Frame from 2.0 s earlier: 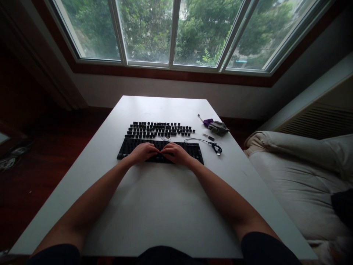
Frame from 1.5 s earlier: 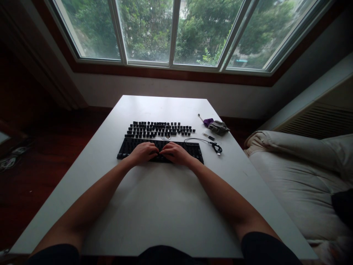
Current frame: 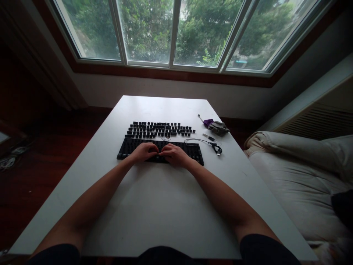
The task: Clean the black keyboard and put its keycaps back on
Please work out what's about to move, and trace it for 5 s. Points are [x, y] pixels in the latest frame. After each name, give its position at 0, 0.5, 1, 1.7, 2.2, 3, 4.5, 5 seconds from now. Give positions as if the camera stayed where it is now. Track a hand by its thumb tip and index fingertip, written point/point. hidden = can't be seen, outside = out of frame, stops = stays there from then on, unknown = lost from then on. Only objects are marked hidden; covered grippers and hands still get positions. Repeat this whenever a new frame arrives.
black keycap: hidden hidden hidden [153, 135] [153, 138] [156, 153] stops
left hand: [157, 153]/[158, 152] [152, 139]/[152, 139] [156, 136]/[156, 135] [153, 137]/[154, 136] [153, 140]/[155, 138] [154, 155]/[157, 152] stops
right hand: [165, 156]/[158, 156] [165, 155]/[160, 154] [170, 151]/[165, 151] [171, 151]/[165, 152] [170, 151]/[165, 152] [169, 151]/[165, 152] [161, 157]/[154, 155] [162, 157]/[154, 156]

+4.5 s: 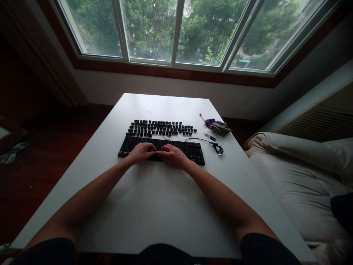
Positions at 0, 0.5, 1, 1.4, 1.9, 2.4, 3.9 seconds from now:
black keycap: hidden hidden hidden hidden [151, 134] [151, 138] [152, 151]
left hand: [155, 153]/[156, 152] [154, 153]/[156, 152] [151, 141]/[152, 142] [150, 136]/[152, 134] [152, 136]/[153, 135] [152, 140]/[153, 139] [152, 152]/[153, 152]
right hand: [162, 156]/[155, 154] [163, 156]/[155, 155] [163, 155]/[156, 152] [169, 145]/[165, 144] [175, 141]/[171, 140] [174, 142]/[170, 141] [170, 145]/[167, 145]

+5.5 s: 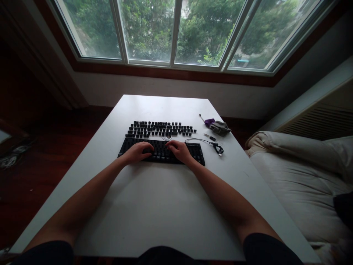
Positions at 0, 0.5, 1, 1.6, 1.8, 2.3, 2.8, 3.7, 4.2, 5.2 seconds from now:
right hand: [170, 146]/[166, 146] [170, 146]/[166, 146] [170, 147]/[166, 146] [170, 146]/[166, 146] [169, 147]/[165, 147] [159, 157]/[153, 155] stops

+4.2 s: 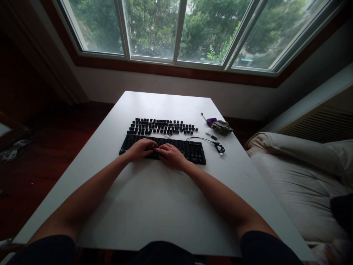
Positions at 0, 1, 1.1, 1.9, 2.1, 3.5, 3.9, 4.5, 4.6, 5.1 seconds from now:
black keycap: hidden hidden hidden hidden hidden [150, 131] [150, 131] [151, 147] stops
left hand: [154, 151]/[157, 146] [152, 152]/[157, 146] [152, 151]/[157, 146] [151, 150]/[157, 144] [149, 146]/[155, 142] [150, 134]/[152, 132] [151, 133]/[153, 132] [151, 148]/[152, 147] [151, 148]/[152, 147] [151, 151]/[152, 149]

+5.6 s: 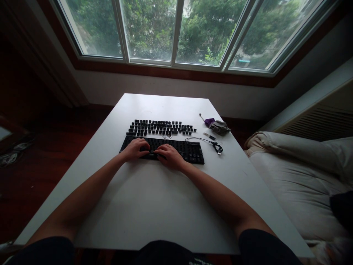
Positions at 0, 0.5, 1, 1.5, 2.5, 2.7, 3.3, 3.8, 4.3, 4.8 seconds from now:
black keycap: hidden hidden hidden hidden hidden hidden [146, 132] [144, 140] [144, 150] [145, 151]
left hand: [149, 152]/[149, 150] [148, 152]/[149, 150] [148, 152]/[149, 150] [147, 152]/[148, 151] [143, 137]/[144, 137] [144, 134]/[146, 133] [146, 134]/[147, 133] [143, 143]/[145, 141] [142, 151]/[144, 149] [142, 152]/[145, 150]
right hand: [158, 157]/[153, 153] [155, 159]/[150, 150] [155, 159]/[150, 150] [155, 159]/[149, 151] [156, 159]/[152, 149] [156, 159]/[152, 150] [157, 159]/[153, 150] [156, 159]/[152, 150] [155, 158]/[151, 150] [149, 153]/[145, 152]

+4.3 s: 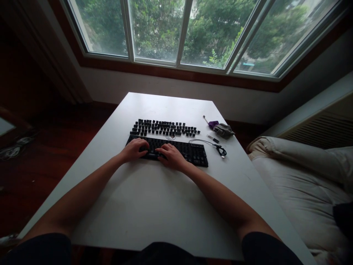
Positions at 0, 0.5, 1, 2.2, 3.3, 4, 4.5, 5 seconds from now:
black keycap: hidden hidden hidden hidden [146, 133] [146, 141] [146, 147] [148, 147]
left hand: [147, 151]/[148, 149] [146, 152]/[149, 151] [147, 152]/[149, 151] [146, 149]/[146, 149] [146, 135]/[148, 134] [145, 142]/[148, 141] [145, 148]/[147, 147] [147, 148]/[149, 148]
right hand: [159, 158]/[155, 150] [154, 153]/[149, 152] [153, 154]/[149, 153] [156, 154]/[150, 152] [158, 154]/[155, 154] [154, 158]/[152, 152] [155, 156]/[153, 152] [156, 155]/[154, 151]

